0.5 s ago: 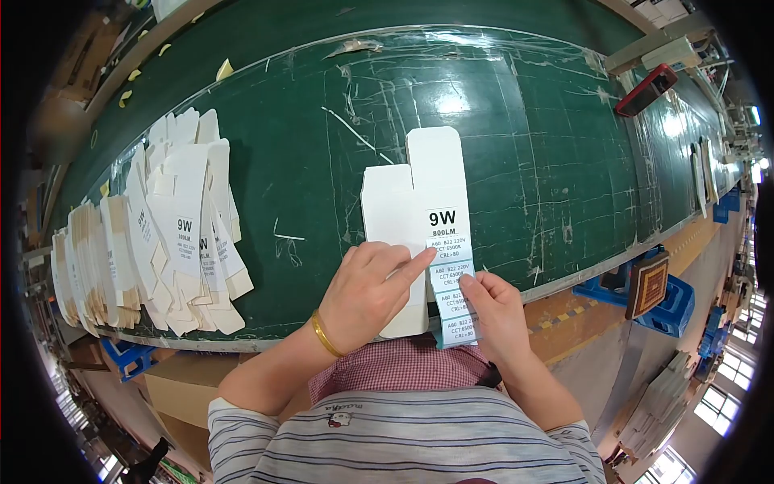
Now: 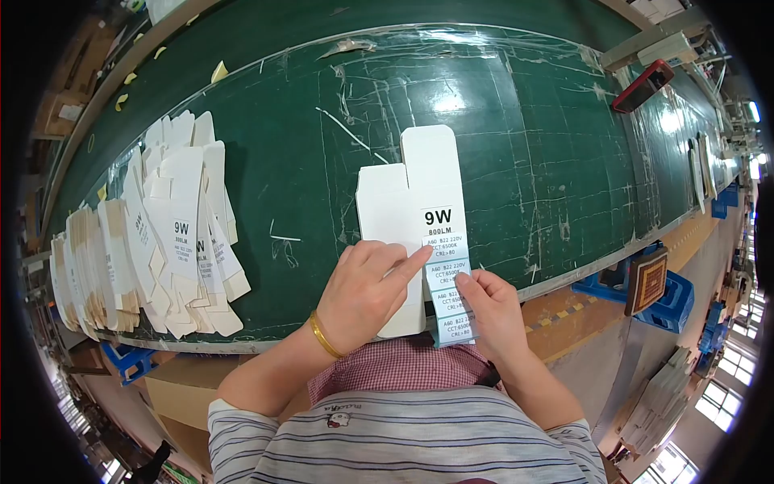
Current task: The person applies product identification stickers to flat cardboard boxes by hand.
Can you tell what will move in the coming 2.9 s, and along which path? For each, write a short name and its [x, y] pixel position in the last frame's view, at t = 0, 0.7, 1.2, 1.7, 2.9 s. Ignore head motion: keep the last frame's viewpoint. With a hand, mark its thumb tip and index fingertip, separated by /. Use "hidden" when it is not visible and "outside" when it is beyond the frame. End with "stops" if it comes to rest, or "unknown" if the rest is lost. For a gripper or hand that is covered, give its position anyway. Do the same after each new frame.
strip of stickers on blue backing: [450, 299] [450, 302] [466, 339] [483, 361] [479, 407]
flat white 9W cardboard box: [411, 226] [411, 226] [411, 226] [420, 251] [166, 413]
left hand: [399, 280]/[427, 252] [406, 270]/[432, 245] [413, 275]/[441, 255] [425, 293]/[432, 278] [451, 415]/[480, 412]
right hand: [461, 276]/[449, 284] [462, 292]/[453, 303] [477, 341]/[467, 337] [475, 372]/[475, 354] [498, 377]/[496, 359]

